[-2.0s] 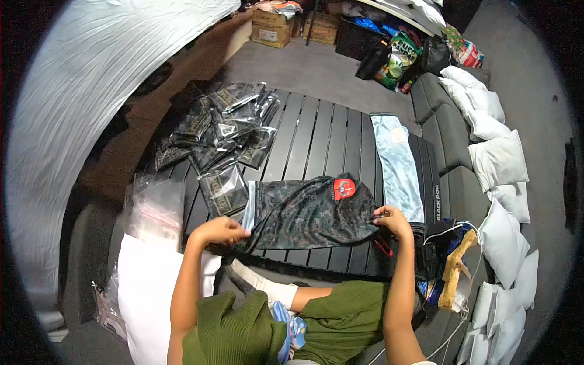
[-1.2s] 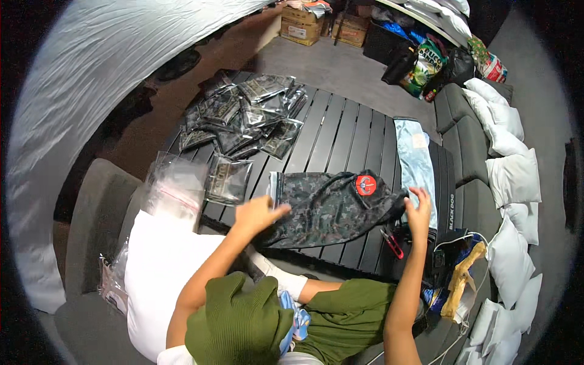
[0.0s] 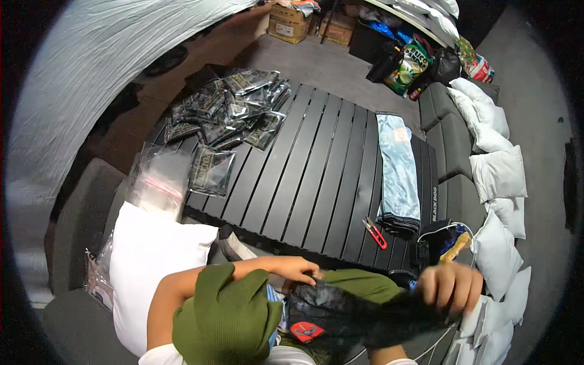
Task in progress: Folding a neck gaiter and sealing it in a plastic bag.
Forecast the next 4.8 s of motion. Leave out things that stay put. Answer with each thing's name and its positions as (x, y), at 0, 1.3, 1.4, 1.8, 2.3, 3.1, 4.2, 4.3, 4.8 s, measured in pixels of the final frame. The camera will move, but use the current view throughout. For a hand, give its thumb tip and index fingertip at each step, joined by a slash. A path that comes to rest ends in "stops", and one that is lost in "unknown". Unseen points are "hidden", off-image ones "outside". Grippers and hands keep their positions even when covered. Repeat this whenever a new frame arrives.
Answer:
dark camouflage neck gaiter with red logo: (356, 318) (314, 189) (312, 192) (295, 205) (294, 204) (300, 208) (291, 215) stops
left hand: (311, 284)/(310, 279) (226, 161)/(225, 165) (217, 147)/(216, 152) (242, 181)/(244, 187) (248, 197)/(242, 192) (236, 194)/(235, 202) (225, 198)/(226, 203) (226, 202)/(228, 202) (228, 195)/(233, 194)
right hand: (474, 299)/(457, 308) (410, 196)/(409, 194) (407, 197)/(406, 195) (360, 209)/(368, 213) (362, 213)/(363, 201) (367, 213)/(364, 200) (368, 215)/(366, 202) (369, 216)/(368, 205) (370, 240)/(379, 230)

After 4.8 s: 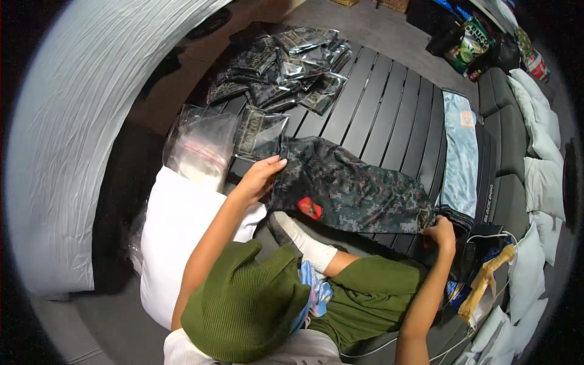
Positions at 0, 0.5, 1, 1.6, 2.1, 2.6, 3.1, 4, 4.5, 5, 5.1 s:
dark camouflage neck gaiter with red logo: (347, 192) (372, 206) (400, 201) (411, 205) (410, 207) (399, 207) stops
red thread snips: hidden hidden hidden (386, 243) (381, 239) (415, 228) (393, 236) (409, 241) (392, 244) (412, 245) (391, 240)
left hand: (285, 162)/(290, 161) (333, 173)/(337, 179) (354, 221)/(361, 210) (356, 239)/(373, 234) (359, 245)/(372, 237) (359, 212)/(354, 203) (363, 216)/(367, 214) (362, 235)/(367, 221) (366, 242)/(373, 223) stops
right hand: (426, 232)/(436, 222) (479, 210)/(488, 216) (408, 231)/(406, 223) (388, 254)/(398, 245) (394, 248)/(402, 246) (409, 234)/(417, 226) (392, 244)/(406, 232) (398, 237)/(412, 222) (387, 231)/(400, 219) (407, 225)/(411, 228) (391, 230)/(400, 229)

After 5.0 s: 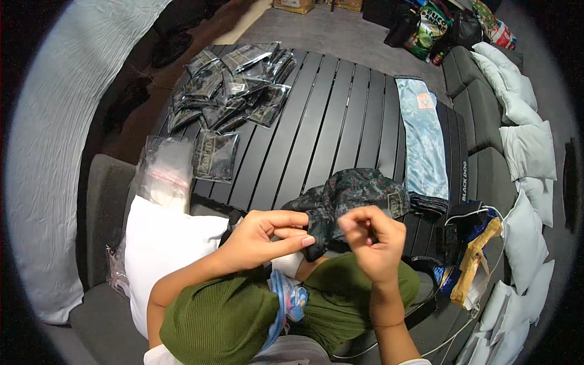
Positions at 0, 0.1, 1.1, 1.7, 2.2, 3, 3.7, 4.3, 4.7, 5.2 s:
dark camouflage neck gaiter with red logo: (339, 201) (340, 199) (342, 200) (342, 199) (338, 196) (347, 201) (348, 203) (334, 230) (320, 224) (301, 207)
red thread snips: (369, 239) (346, 237) (356, 247) (362, 243) (360, 231) (338, 229) (325, 236) (354, 221) (410, 180) (389, 190)
left hand: (305, 242)/(311, 224) (307, 242)/(311, 223) (307, 241)/(314, 222) (314, 246)/(326, 227) (314, 245)/(319, 235) (309, 247)/(321, 221) (310, 248)/(326, 220) (303, 234)/(303, 173) (262, 174)/(273, 142) (213, 133)/(217, 120)
right hand: (343, 219)/(349, 221) (327, 227)/(337, 225) (327, 233)/(337, 227) (332, 231)/(340, 227) (333, 225)/(338, 224) (331, 239)/(346, 238) (315, 248)/(320, 236) (331, 232)/(338, 212) (400, 178)/(403, 174) (388, 191)/(397, 192)

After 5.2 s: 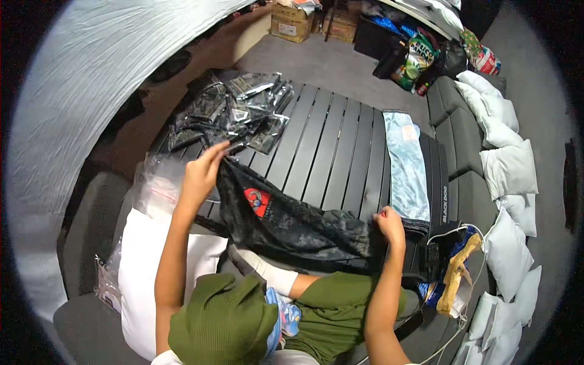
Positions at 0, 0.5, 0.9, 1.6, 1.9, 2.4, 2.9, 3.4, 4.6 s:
dark camouflage neck gaiter with red logo: (297, 228) (275, 229) (293, 193) (296, 225) (293, 225) (297, 223) (294, 224) (296, 228) (273, 228)
red thread snips: (375, 214) (359, 221) (413, 207) (336, 238) (301, 249) (291, 256) hidden hidden (358, 243)
left hand: (221, 155)/(225, 144) (190, 198)/(194, 188) (204, 161)/(216, 144) (234, 207)/(236, 194) (232, 212)/(233, 194) (238, 229)/(236, 193) (234, 226)/(235, 199) (213, 224)/(213, 221) (330, 259)/(321, 260)
right hand: (374, 215)/(381, 216) (350, 226)/(363, 226) (403, 202)/(404, 200) (345, 222)/(348, 218) (301, 250)/(308, 245) (293, 259)/(297, 251) (356, 230)/(351, 222) (373, 222)/(381, 224) (344, 251)/(341, 254)

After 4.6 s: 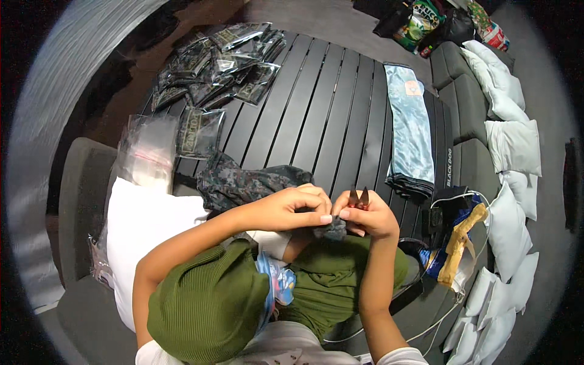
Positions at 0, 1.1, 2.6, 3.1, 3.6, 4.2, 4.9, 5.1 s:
dark camouflage neck gaiter with red logo: (260, 185) (273, 189) (261, 187) (263, 188) (263, 187) (265, 187) (262, 188) (257, 187)
red thread snips: (359, 203) (362, 178) (336, 217) (336, 218) (354, 220) (354, 214) (353, 205) (370, 197)
left hand: (327, 221)/(316, 223) (314, 248)/(337, 208) (314, 225)/(334, 182) (311, 228)/(333, 183) (310, 228)/(331, 185) (313, 229)/(328, 204) (315, 231)/(331, 205) (312, 224)/(325, 195)
right hand: (342, 212)/(339, 215) (348, 184)/(340, 180) (322, 221)/(345, 218) (322, 222)/(345, 218) (334, 218)/(353, 213) (334, 222)/(341, 202) (350, 195)/(342, 178) (361, 204)/(355, 184)

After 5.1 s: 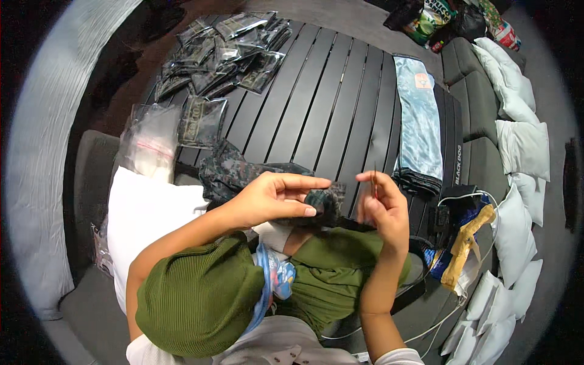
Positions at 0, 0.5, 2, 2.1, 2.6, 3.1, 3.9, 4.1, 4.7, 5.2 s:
dark camouflage neck gaiter with red logo: (254, 175) (251, 172) (247, 172) stops
red thread snips: (373, 189) (340, 208) (338, 204) (339, 204) (338, 204) (332, 205) (328, 205) (331, 204) (372, 183) (341, 204)
left hand: (311, 216)/(326, 186) (307, 204)/(318, 167) (306, 202)/(316, 164) (306, 200)/(316, 162) (309, 203)/(319, 166) (303, 186)/(308, 167) (302, 184)/(305, 166) (300, 184)/(304, 167) (307, 191)/(313, 178) (307, 194)/(313, 167)
right hand: (363, 197)/(358, 176) (329, 215)/(347, 210) (329, 210)/(344, 205) (329, 210)/(345, 205) (327, 208)/(343, 204) (323, 210)/(341, 206) (319, 210)/(338, 207) (325, 209)/(342, 208) (365, 178)/(361, 185) (324, 200)/(343, 200)

